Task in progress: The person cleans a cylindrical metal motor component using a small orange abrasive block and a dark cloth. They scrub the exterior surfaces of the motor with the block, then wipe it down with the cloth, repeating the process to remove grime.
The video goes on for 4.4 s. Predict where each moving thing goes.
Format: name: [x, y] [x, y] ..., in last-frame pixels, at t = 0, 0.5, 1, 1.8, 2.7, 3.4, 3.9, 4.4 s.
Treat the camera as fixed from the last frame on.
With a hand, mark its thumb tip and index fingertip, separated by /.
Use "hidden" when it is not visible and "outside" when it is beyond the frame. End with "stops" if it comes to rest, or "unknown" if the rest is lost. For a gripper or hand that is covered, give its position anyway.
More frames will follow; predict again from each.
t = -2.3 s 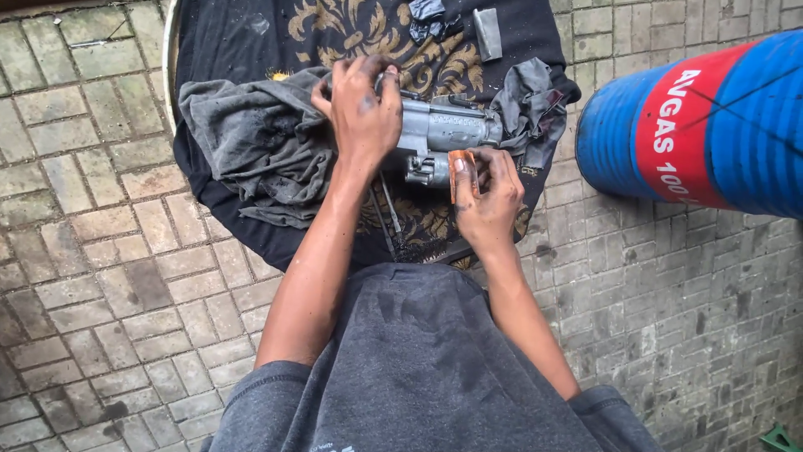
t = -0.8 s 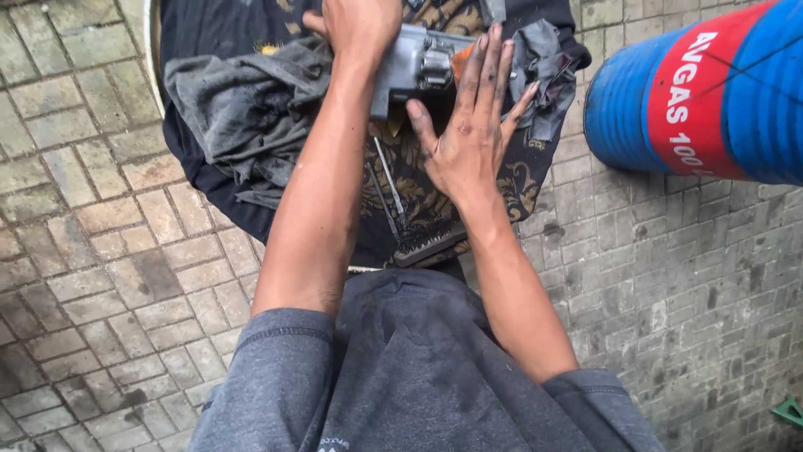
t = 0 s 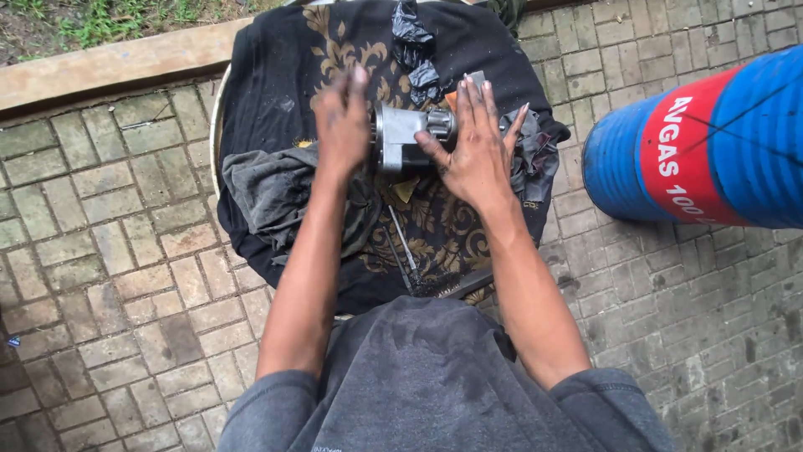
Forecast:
silver cylindrical starter motor: [420, 138] [425, 126] [423, 130] [429, 133] stops
small orange abrasive block: [452, 100] [455, 98] [459, 95] [468, 107] hidden hidden hidden hidden
left hand: [358, 70]/[349, 66] [392, 104]/[391, 94] [388, 106]/[386, 91] stops
right hand: [419, 134]/[464, 81] [417, 148]/[464, 90] [417, 126]/[475, 72] [434, 143]/[479, 88] [404, 177]/[465, 100] [439, 111]/[460, 98] [472, 106]/[469, 93] [462, 131]/[480, 87]

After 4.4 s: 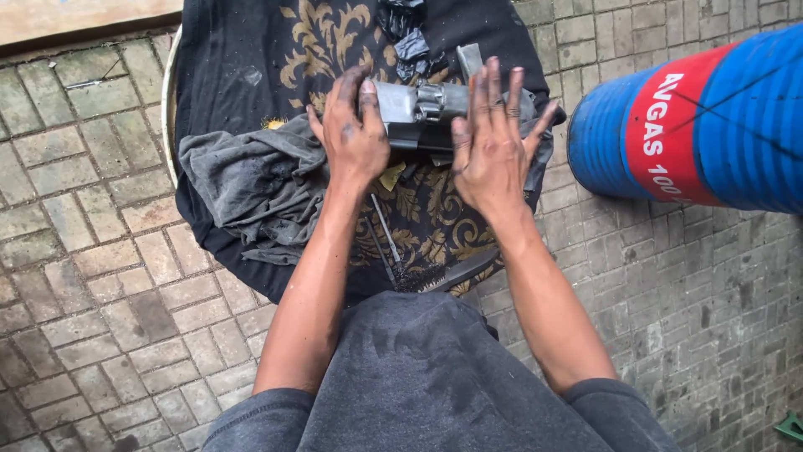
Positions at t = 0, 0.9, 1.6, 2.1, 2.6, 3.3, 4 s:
silver cylindrical starter motor: [424, 113] [420, 114] [424, 114] [428, 101] [438, 75] stops
small orange abrasive block: hidden hidden hidden [440, 120] [457, 67] [470, 51] [472, 47]
left hand: [368, 87]/[370, 69] [372, 85]/[371, 70] [373, 82]/[376, 70] [380, 66]/[373, 58] [392, 14]/[386, 49] [392, 11]/[374, 29] [402, 4]/[380, 20]
right hand: [458, 120]/[480, 68] [412, 134]/[462, 89] [403, 151]/[453, 103] [408, 128]/[462, 78] [429, 84]/[480, 32] [453, 66]/[495, 23] [452, 65]/[495, 21]

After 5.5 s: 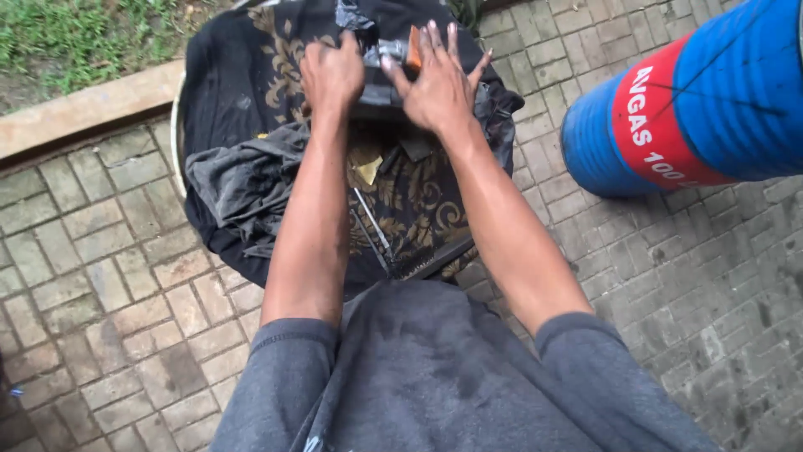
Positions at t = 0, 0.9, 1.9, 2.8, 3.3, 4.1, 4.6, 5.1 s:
silver cylindrical starter motor: [386, 78] [390, 110] [385, 109] [380, 103] [377, 102] [379, 107] [377, 113] [381, 122]
small orange abrasive block: [414, 48] [395, 229] stops
small dark gray cloth: [497, 121] [498, 108] [405, 58] [401, 96] [395, 99] [388, 82] [379, 97] [461, 107]
left hand: [345, 34]/[329, 49] [337, 78]/[337, 77] [336, 86]/[333, 75] [333, 83]/[334, 73] [332, 83]/[334, 72] [328, 85]/[333, 74] [325, 86]/[333, 73] [333, 121]/[335, 98]
right hand: [384, 58]/[424, 28] [516, 101]/[510, 109] [408, 51]/[401, 54] [417, 135]/[417, 84] [419, 133]/[408, 77] [386, 91]/[393, 70] [360, 78]/[388, 114] [460, 99]/[473, 59]

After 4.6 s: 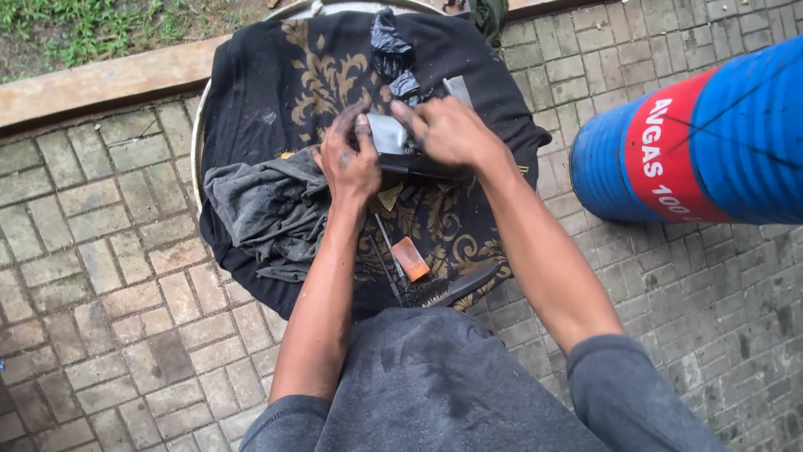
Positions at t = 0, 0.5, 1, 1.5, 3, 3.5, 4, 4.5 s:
silver cylindrical starter motor: [409, 148] [414, 160] [409, 172] [402, 177] [395, 180] [390, 178] [381, 181] [380, 172]
small dark gray cloth: [414, 133] [501, 159] [415, 206] [424, 169] [480, 144] stops
folded gray sandpaper piece: [458, 90] [458, 90] [458, 90] [458, 90] [404, 113] hidden hidden hidden
left hand: [360, 118]/[369, 102] [365, 155]/[369, 131] [369, 183]/[370, 169] [363, 181]/[369, 168] [340, 197]/[333, 180] [357, 186]/[353, 174] stops
right hand: [397, 113]/[419, 147] [499, 148]/[519, 111] [425, 202]/[425, 201] [431, 168]/[427, 170] [405, 123]/[403, 116] [406, 181]/[404, 175] [379, 176]/[383, 176] [410, 181]/[412, 183]

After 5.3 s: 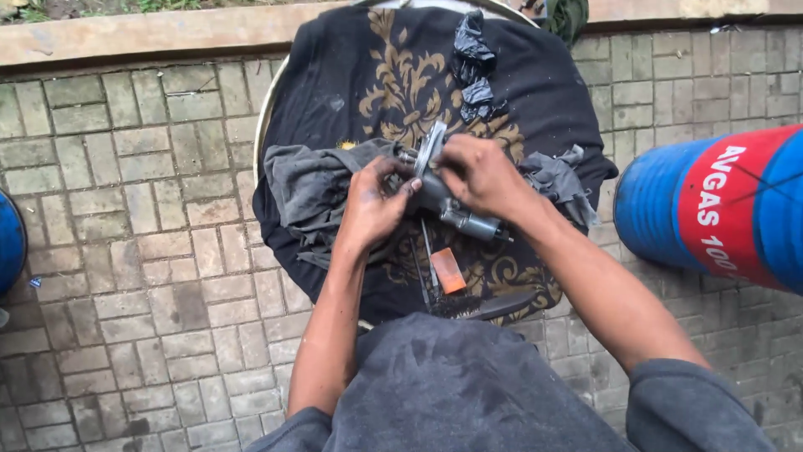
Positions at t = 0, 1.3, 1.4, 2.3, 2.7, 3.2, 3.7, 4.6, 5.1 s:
silver cylindrical starter motor: [443, 188] [447, 176] [452, 181] [446, 193] [443, 196] [437, 196] [432, 191] [470, 156] [470, 150]
left hand: [415, 184]/[413, 175] [422, 162]/[418, 155] [417, 168]/[414, 159] [413, 189]/[411, 177] [410, 194]/[409, 184] [410, 192]/[411, 180] [411, 188]/[412, 175] [445, 117]/[438, 119] [418, 101]/[419, 110]
right hand: [443, 167]/[445, 172] [446, 159]/[440, 154] [461, 177]/[459, 172] [455, 192]/[454, 188] [452, 196]/[452, 196] [424, 191]/[428, 188] [429, 178]/[428, 177] [523, 135]/[524, 132] [533, 123]/[530, 123]

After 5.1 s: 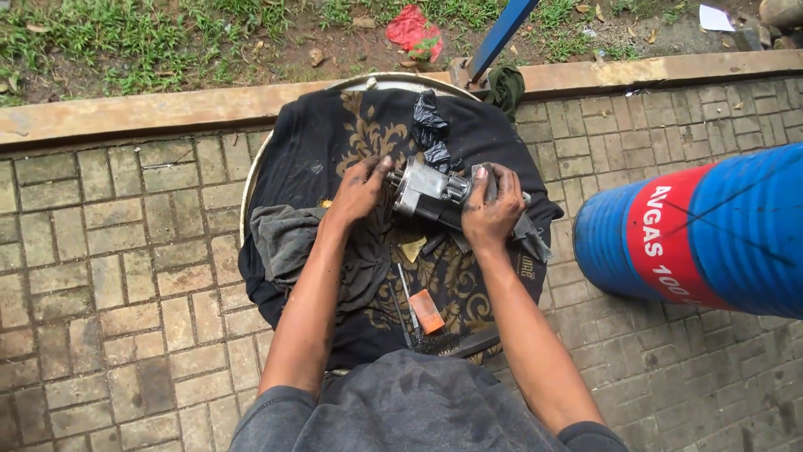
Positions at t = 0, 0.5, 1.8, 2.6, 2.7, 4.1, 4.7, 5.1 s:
silver cylindrical starter motor: [437, 196] [437, 205] [438, 239] [440, 242] [439, 237] [441, 240] stops
left hand: [388, 158]/[390, 166] [395, 179]/[394, 194] [389, 242]/[391, 240] [393, 241]/[393, 253] stops
right hand: [485, 171]/[483, 171] [484, 183]/[482, 181] [421, 276]/[418, 249] [383, 283]/[397, 243] [384, 305]/[401, 264] [389, 293]/[398, 255] [386, 276]/[400, 237] [388, 268]/[398, 230]

